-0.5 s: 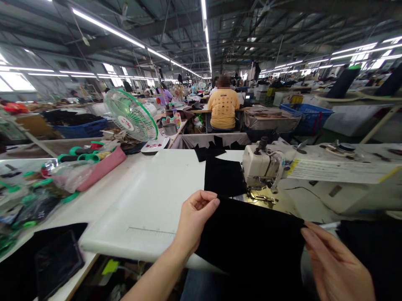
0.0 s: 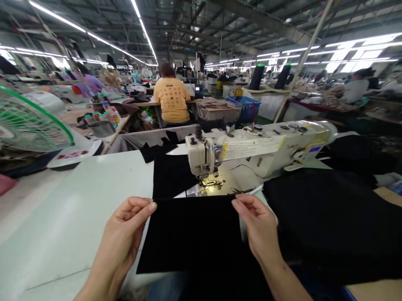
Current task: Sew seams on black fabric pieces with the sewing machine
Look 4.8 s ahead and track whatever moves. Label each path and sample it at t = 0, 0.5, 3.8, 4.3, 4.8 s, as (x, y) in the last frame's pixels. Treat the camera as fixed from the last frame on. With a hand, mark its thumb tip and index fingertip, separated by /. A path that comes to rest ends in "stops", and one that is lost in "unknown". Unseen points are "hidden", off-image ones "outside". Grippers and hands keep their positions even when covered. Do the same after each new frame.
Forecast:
black fabric piece: (192, 236) (174, 248) (163, 160) stops
black fabric piece: hidden hidden (221, 216) (209, 141) (195, 253)
left hand: (159, 205)/(147, 207) (178, 190)/(171, 191) (189, 189)/(190, 195) (89, 130)/(117, 127) unknown
right hand: (233, 201)/(234, 199) (223, 248)/(223, 248) unknown

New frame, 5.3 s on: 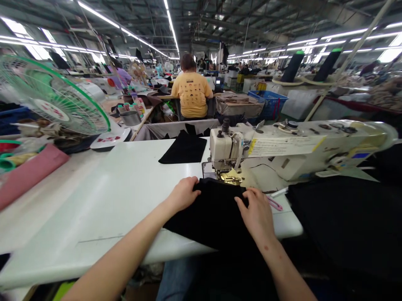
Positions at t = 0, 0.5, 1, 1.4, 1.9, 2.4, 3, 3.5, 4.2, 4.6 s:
black fabric piece: (212, 216) (207, 227) (201, 243) (198, 247) (192, 247) (227, 228) (202, 227) (204, 211) (203, 181) (200, 165)
left hand: (199, 191)/(198, 189) (191, 195)/(193, 192) (185, 195)/(182, 196) (185, 195)/(180, 198) (184, 195)/(174, 201) (179, 194)/(169, 193) (203, 174)/(201, 173) (215, 177)/(213, 176) (218, 216)/(228, 213) (213, 191)/(223, 192)
right hand: (237, 196)/(241, 200) (249, 202)/(251, 197) unknown

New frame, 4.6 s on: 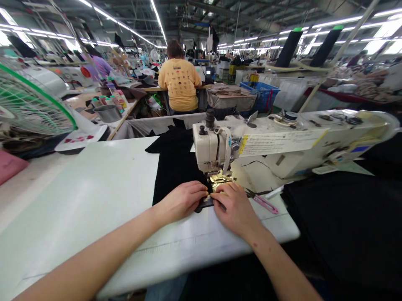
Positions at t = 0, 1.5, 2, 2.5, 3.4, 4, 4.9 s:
black fabric piece: (177, 174) (166, 151) stops
black fabric piece: hidden (256, 238) (221, 248) (191, 256) (194, 245) (199, 248) (196, 259)
left hand: (201, 198)/(212, 199) (212, 209)/(207, 205) unknown
right hand: (217, 199)/(210, 198) (278, 241)/(270, 214) unknown

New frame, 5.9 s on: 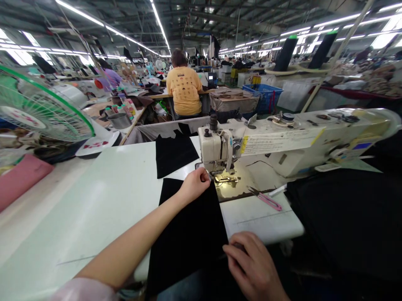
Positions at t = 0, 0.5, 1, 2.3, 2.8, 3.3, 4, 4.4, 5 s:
black fabric piece: (187, 232) (191, 229) (186, 187) (173, 162) stops
black fabric piece: hidden hidden hidden (285, 255) (239, 250) (207, 246) (200, 220) (197, 231) (202, 233)
left hand: (206, 183)/(206, 183) (210, 186)/(209, 181) (214, 216)/(223, 214) (231, 217)/(227, 221) unknown
right hand: (237, 252)/(224, 249) (237, 251)/(223, 246) (227, 213)/(220, 210) (279, 238)/(258, 224) unknown

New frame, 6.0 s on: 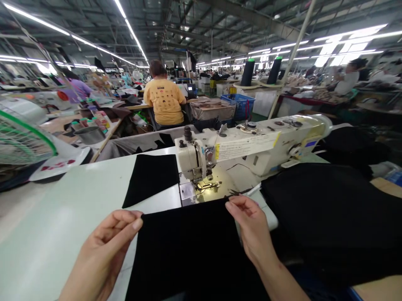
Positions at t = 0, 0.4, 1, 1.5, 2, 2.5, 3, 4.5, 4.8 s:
black fabric piece: (188, 255) (162, 264) (171, 242) (169, 219) (165, 190) (160, 178) (161, 181) stops
black fabric piece: hidden hidden hidden hidden hidden hidden (226, 261) (202, 250) (195, 231)
left hand: (146, 227)/(132, 225) (171, 193)/(171, 194) (192, 188)/(189, 186) (204, 254)/(212, 246) (195, 214)/(203, 209) (189, 192)/(196, 190) (210, 251)/(214, 219) (153, 255)/(152, 270) (171, 205)/(170, 208)
right hand: (227, 202)/(230, 204) (213, 260)/(213, 260) (223, 252)/(212, 255) (223, 252)/(208, 249) (277, 195)/(279, 192) unknown

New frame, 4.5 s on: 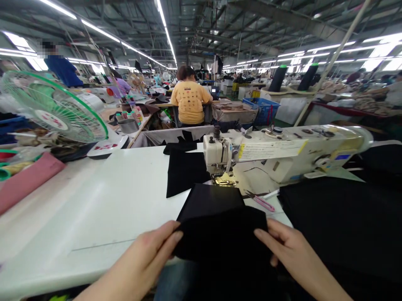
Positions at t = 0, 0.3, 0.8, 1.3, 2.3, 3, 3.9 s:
black fabric piece: (220, 230) (211, 217) (213, 225) (214, 230) (214, 229) (196, 218) (191, 221)
left hand: (181, 223)/(179, 235) (193, 191)/(191, 193) (191, 203)/(192, 195) (190, 200)/(188, 202) (186, 195)/(180, 199) (182, 181)/(176, 184) (210, 181)/(209, 179)
right hand: (255, 228)/(269, 246) (238, 199)/(243, 203) (239, 202)/(238, 199) unknown

